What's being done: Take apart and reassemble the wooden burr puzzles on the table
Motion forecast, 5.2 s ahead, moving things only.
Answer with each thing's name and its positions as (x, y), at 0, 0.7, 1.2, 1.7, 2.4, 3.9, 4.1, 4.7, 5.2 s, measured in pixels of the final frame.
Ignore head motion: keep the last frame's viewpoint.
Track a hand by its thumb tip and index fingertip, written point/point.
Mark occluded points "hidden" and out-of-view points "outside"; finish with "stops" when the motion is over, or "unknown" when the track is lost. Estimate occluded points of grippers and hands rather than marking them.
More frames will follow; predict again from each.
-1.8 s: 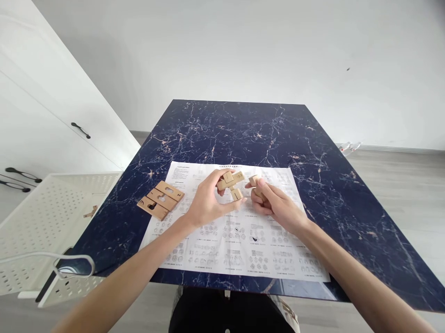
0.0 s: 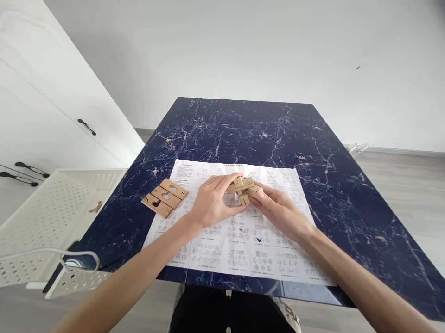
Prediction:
small notched wooden burr block marked 1: (242, 192) (247, 196) (248, 202) (248, 203) (290, 169) (300, 174) stops
small notched wooden burr block marked 3: (244, 184) (251, 191) (247, 193) (244, 199) (292, 169) (300, 174) stops
small notched wooden burr block marked 2: (251, 191) (250, 200) (248, 198) (247, 201) (290, 169) (300, 174) stops
flat slotted wooden slat marked 2: (174, 189) (174, 189) (174, 189) (174, 189) (174, 189) (246, 196) (252, 193) (252, 189) (262, 177)
flat slotted wooden slat marked 1: (165, 197) (165, 197) (165, 197) (165, 197) (165, 197) (243, 205) (248, 199) (243, 204) (243, 204)
flat slotted wooden slat marked 3: (156, 205) (156, 205) (156, 205) (156, 205) (156, 205) hidden hidden (221, 190) (222, 176)
left hand: (250, 203)/(245, 176) (254, 206)/(250, 184) (254, 218)/(252, 185) (254, 222)/(255, 186) (248, 200)/(245, 173) (255, 211)/(246, 179) (257, 209)/(249, 179) (229, 206)/(226, 179) (221, 181)/(216, 189)
right hand: (256, 191)/(239, 182) (242, 210)/(240, 194) (256, 198)/(258, 199) (256, 198)/(263, 211) (289, 168)/(283, 176) (261, 185)/(262, 196) (260, 182)/(262, 193) (255, 194)/(257, 196) (263, 184)/(264, 189)

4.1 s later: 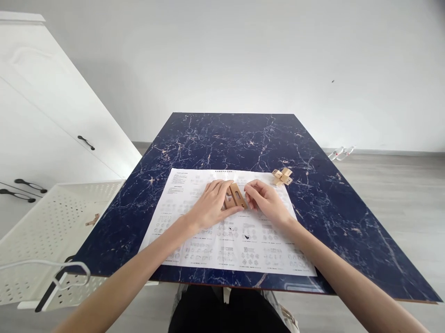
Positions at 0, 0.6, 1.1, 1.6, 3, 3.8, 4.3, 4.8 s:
flat slotted wooden slat marked 2: (238, 195) (238, 192) (245, 181) (238, 181) (227, 193) (227, 190) (226, 191) (219, 179)
flat slotted wooden slat marked 3: hidden (210, 194) (210, 181) (228, 189) (227, 190) (230, 186) (230, 186) (220, 172)
left hand: (244, 210)/(237, 184) (219, 209)/(216, 185) (211, 186)/(207, 194) (226, 193)/(233, 199) (227, 195)/(237, 199) (229, 195)/(234, 202) (229, 195)/(234, 204) (220, 184)/(225, 194)
right hand: (243, 185)/(248, 196) (243, 197)/(245, 199) (248, 187)/(250, 192) (244, 194)/(238, 183) (238, 205)/(225, 186) (237, 204)/(227, 184) (235, 206)/(225, 185) (231, 204)/(235, 197)

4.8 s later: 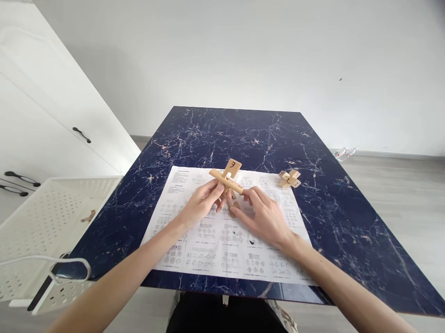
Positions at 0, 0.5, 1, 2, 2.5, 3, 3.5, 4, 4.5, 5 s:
flat slotted wooden slat marked 2: (227, 181) (219, 175) (222, 178) (228, 188) (236, 199) (242, 205) (255, 190) (270, 181) (269, 172) (269, 172)
flat slotted wooden slat marked 1: (233, 203) (233, 203) (239, 213) (250, 194) (240, 202) (240, 208) (252, 188) (270, 181) (269, 172) (269, 172)
flat slotted wooden slat marked 3: (229, 174) (220, 169) (223, 171) (226, 181) (236, 194) (241, 200) (255, 189) (270, 181) (269, 172) (269, 172)
left hand: (226, 186)/(231, 196) (221, 179)/(228, 186) (224, 182)/(231, 190) (234, 196)/(236, 195) (241, 206)/(244, 208) (244, 213)/(245, 221) (243, 208)/(246, 214) (241, 205)/(243, 210) (239, 202)/(241, 210) (227, 202)/(222, 207)
right hand: (236, 206)/(241, 199) (230, 218)/(231, 190) (234, 232)/(224, 197) (249, 208)/(248, 172) (236, 221)/(241, 180) (233, 227)/(237, 183) (258, 191)/(249, 179) (280, 177)/(259, 176) (257, 183)/(250, 192) (237, 211)/(248, 221)

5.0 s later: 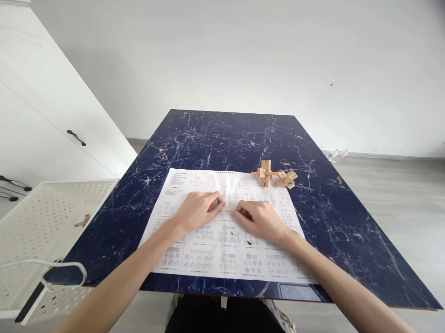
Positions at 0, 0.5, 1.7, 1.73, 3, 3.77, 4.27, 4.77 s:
small notched wooden burr block marked 1: (286, 179) (286, 179) (286, 179) (286, 179) (287, 179) (276, 187) (266, 194) (236, 199)
small notched wooden burr block marked 3: (286, 179) (286, 179) (286, 179) (286, 179) (287, 179) (276, 187) (266, 194) (236, 199)
small notched wooden burr block marked 2: (286, 179) (286, 179) (286, 179) (286, 179) (287, 179) (276, 187) (266, 194) (236, 199)
left hand: (224, 204)/(219, 209) (224, 204)/(219, 209) (224, 204)/(218, 210) (224, 204)/(218, 210) (222, 204)/(220, 208) (222, 204)/(219, 209) (231, 205)/(228, 207) (235, 197)/(232, 205)
right hand: (235, 212)/(245, 222) (234, 212)/(242, 221) (234, 213)/(241, 221) (234, 213)/(241, 221) (286, 173)/(288, 168) unknown

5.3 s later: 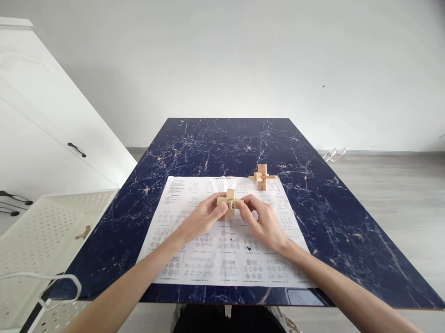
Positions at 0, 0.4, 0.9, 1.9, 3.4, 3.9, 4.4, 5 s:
small notched wooden burr block marked 1: (230, 203) (228, 204) (228, 204) (234, 218) (227, 209) (236, 193) (226, 211) (215, 200)
small notched wooden burr block marked 3: (230, 203) (228, 204) (228, 204) (232, 216) (224, 210) (231, 195) (223, 217) (237, 193)
small notched wooden burr block marked 2: (230, 203) (228, 204) (229, 204) (236, 218) (229, 210) (194, 189) (196, 180) (196, 180)
left hand: (229, 202)/(234, 201) (234, 213)/(239, 202) (218, 193)/(238, 197) (239, 241)/(241, 207) (239, 234)/(233, 192) (206, 194)/(193, 173) (237, 233)/(236, 197) (226, 209)/(218, 188)
right hand: (239, 204)/(240, 212) (237, 208)/(241, 216) (235, 214)/(231, 206) (240, 225)/(238, 237) (234, 216)/(230, 220) (241, 201)/(242, 212) (234, 215)/(241, 230) (243, 195)/(242, 197)

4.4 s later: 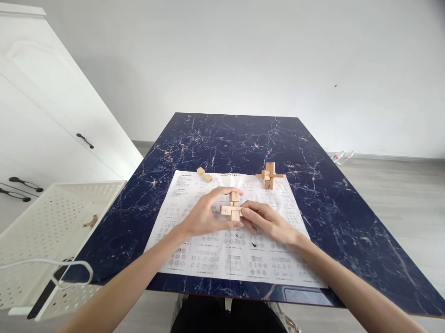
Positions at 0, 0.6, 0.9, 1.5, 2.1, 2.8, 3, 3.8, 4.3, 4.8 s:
small notched wooden burr block marked 1: (235, 205) (222, 194) (219, 199) (209, 194) (199, 180) (187, 183) stops
small notched wooden burr block marked 3: (232, 211) (245, 189) (233, 200) (209, 199) (196, 196) (180, 193) stops
flat slotted wooden slat marked 2: (270, 176) (270, 176) (270, 176) (270, 176) (270, 176) (268, 175) (259, 177) (232, 198) (232, 201) (232, 197)
flat slotted wooden slat marked 1: (270, 176) (270, 176) (270, 176) (270, 176) (270, 176) (268, 175) (260, 177) (230, 201) (231, 204) (230, 200)
flat slotted wooden slat marked 3: (270, 176) (270, 176) (270, 176) (270, 176) (270, 176) (268, 175) (259, 177) (231, 196) (231, 199) (232, 196)
left hand: (244, 227)/(244, 192) (232, 204)/(225, 183) (234, 211)/(231, 183) (211, 196)/(209, 185) (204, 182)/(203, 179) (226, 203)/(229, 206) (227, 203)/(229, 201) (239, 224)/(239, 183) (239, 227)/(243, 190) (238, 219)/(243, 196)
right hand: (242, 209)/(248, 226) (251, 191)/(249, 193) (242, 206)/(233, 198) (246, 205)/(239, 204) (247, 205)/(241, 203) (279, 172)/(275, 175) (271, 178)/(267, 181) (249, 202)/(244, 194) (243, 210)/(241, 213) (243, 209)/(241, 212)

